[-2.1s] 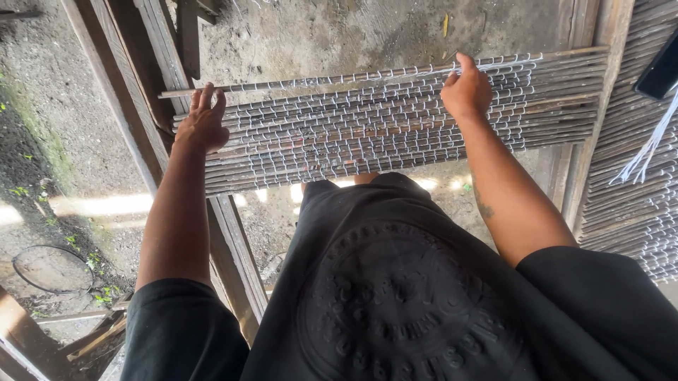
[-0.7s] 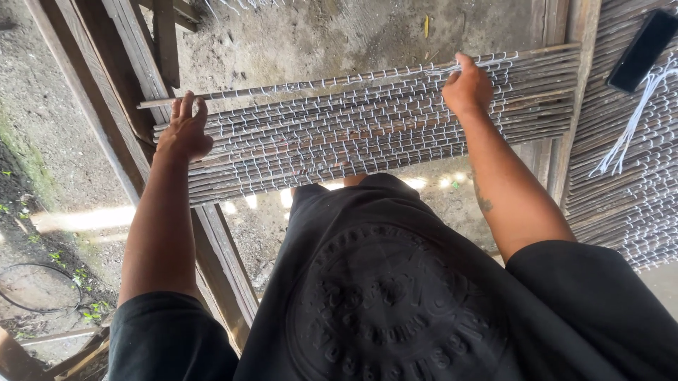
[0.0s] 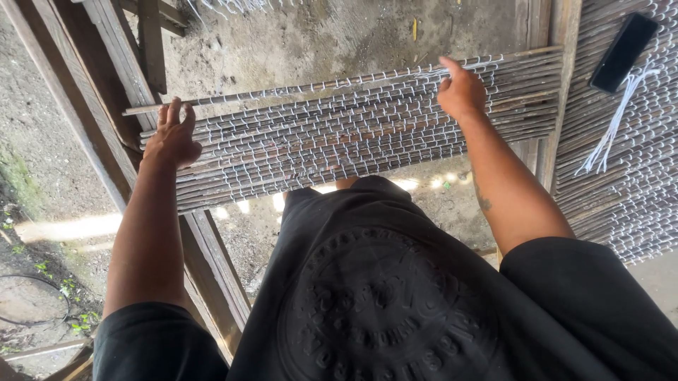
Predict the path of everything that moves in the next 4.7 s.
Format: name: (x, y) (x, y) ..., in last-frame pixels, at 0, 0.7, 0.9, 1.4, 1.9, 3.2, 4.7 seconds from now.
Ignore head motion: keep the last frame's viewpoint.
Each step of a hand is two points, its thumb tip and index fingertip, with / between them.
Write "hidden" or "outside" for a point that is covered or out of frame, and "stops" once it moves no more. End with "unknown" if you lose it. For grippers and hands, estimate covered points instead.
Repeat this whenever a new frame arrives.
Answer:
thin gray stick with white strings: (344, 81) (343, 83) (342, 83) (340, 82) (336, 84) (336, 82) (336, 99)
left hand: (184, 149)/(191, 103) (185, 148)/(192, 103) (185, 149)/(191, 104) (185, 148)/(192, 102) (188, 148)/(191, 103) (187, 147)/(188, 102) (140, 26)/(135, 16)
right hand: (449, 82)/(443, 58) (452, 81)/(440, 60) (456, 76)/(447, 54) (472, 72)/(476, 48) (490, 76)/(485, 51) (506, 72)/(506, 42) (420, 207)/(423, 199)

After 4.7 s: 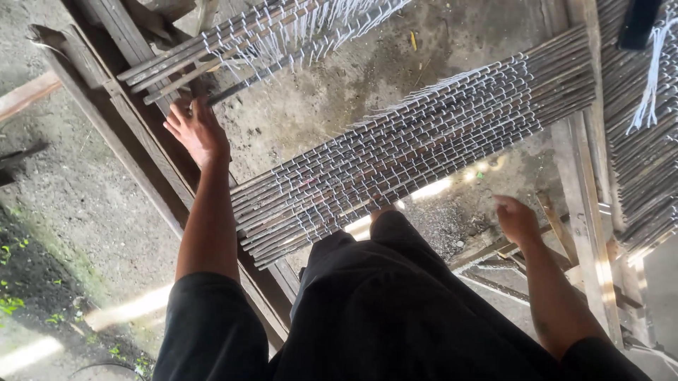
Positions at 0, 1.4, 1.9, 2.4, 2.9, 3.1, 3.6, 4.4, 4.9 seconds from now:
dark gray stick with white strings: (355, 30) (355, 82) (315, 58) (310, 61) (315, 56) (316, 57) (315, 58) (325, 53) (323, 55)
left hand: (208, 111)/(205, 104) (232, 143)/(232, 136) (216, 110)/(214, 101) stops
right hand: (494, 206)/(491, 197) (293, 141)/(291, 128) (262, 95)/(250, 104) (249, 104)/(252, 123) (282, 103)/(276, 105) (283, 80)/(270, 70) (273, 91)/(273, 109) (313, 80)/(315, 72) (289, 93)/(290, 104)

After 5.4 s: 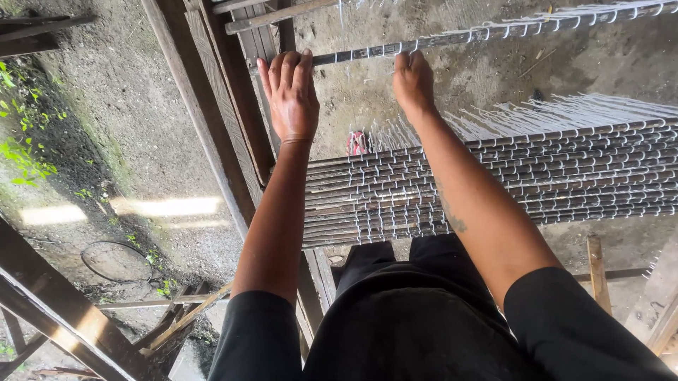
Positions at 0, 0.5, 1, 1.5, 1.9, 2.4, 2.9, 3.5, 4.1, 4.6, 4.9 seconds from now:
dark gray stick with white strings: (477, 35) (493, 33) (488, 34) (493, 34) (500, 31) (500, 33) (498, 33) (512, 31) (508, 35) (531, 86) (531, 105)
left hand: (308, 66)/(309, 54) (309, 65)/(309, 53) (308, 67)/(309, 55) (309, 67)/(309, 54) (308, 66)/(309, 53) (309, 66)/(309, 54) (307, 66)/(308, 55) (308, 64)/(309, 53) (309, 66)/(310, 55) (317, 93)/(315, 89) (319, 125)/(316, 112)
right hand: (404, 54)/(398, 64) (462, 50)/(447, 32) (432, 55)/(426, 67) (436, 45)/(453, 39) (488, 47)/(470, 50) (466, 47)/(457, 68) (462, 45)/(457, 56) (513, 47)/(496, 54) (504, 41)/(491, 48) (574, 150)/(570, 141) (515, 151)/(510, 133)

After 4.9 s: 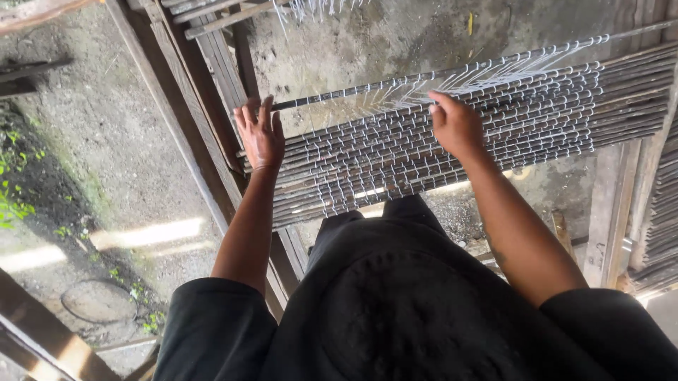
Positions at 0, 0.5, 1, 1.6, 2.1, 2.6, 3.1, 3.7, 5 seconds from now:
dark gray stick with white strings: (443, 73) (446, 72) (455, 72) (457, 72) (459, 72) (458, 73) (460, 72) (455, 73) (446, 79)
left hand: (275, 113)/(271, 100) (276, 132)/(275, 112) (279, 144)/(275, 109) (283, 154)/(281, 110) (285, 155)/(282, 110) stops
right hand: (434, 108)/(428, 95) (438, 94)/(436, 67) (465, 89)/(459, 55) (485, 84)/(476, 59) (497, 76)/(490, 51) (515, 67)/(507, 46) (498, 78)/(484, 59) (519, 73)/(509, 52) (549, 65)/(537, 46)

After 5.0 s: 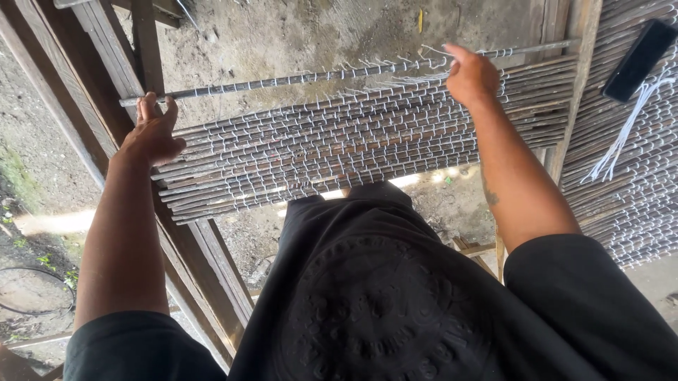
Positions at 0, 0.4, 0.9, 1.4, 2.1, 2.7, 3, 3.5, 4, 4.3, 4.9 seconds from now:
dark gray stick with white strings: (352, 73) (351, 74) (353, 73) (350, 74) (345, 74) (343, 74) (343, 74) (344, 74) (342, 71) (341, 70) (348, 90)
left hand: (174, 148)/(173, 98) (174, 147)/(172, 96) (173, 146)/(172, 98) (175, 145)/(172, 96) (175, 145)/(172, 95) (175, 145)/(172, 95) (175, 145)/(172, 96) (175, 146)/(172, 96) (173, 144)/(172, 97) (173, 146)/(171, 97) (173, 139)/(167, 112)
right hand: (457, 67)/(447, 46) (471, 67)/(461, 44) (461, 67)/(447, 50) (475, 71)/(465, 50) (505, 73)/(500, 45) (500, 66)/(491, 43) (496, 67)/(486, 41) (505, 63)/(500, 38) (521, 58)/(516, 31) (516, 59)/(510, 32) (526, 80)/(520, 53)

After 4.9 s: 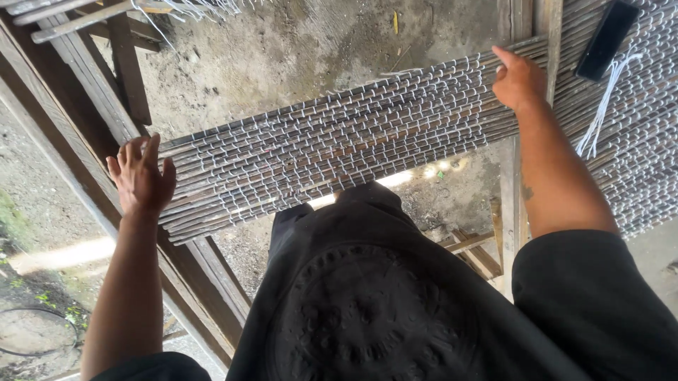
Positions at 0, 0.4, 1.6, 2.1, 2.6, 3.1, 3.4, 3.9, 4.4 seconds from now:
light brown stick with white strings: hidden hidden (310, 73) (295, 76) (246, 38) (225, 28) (231, 29) (237, 25) (238, 28)
left hand: (166, 162)/(158, 136) (77, 78)/(81, 35) (153, 122)/(150, 117) (155, 117)/(149, 103) (123, 72)/(121, 65) (122, 65)/(118, 54) stops
right hand: (503, 71)/(494, 46) (470, 161)/(472, 147) (292, 152)/(283, 142) (210, 128)/(206, 113) (181, 66)/(185, 39) (166, 66)/(163, 83) (165, 61)/(171, 80) (210, 49)/(215, 31) (197, 65)/(195, 79)

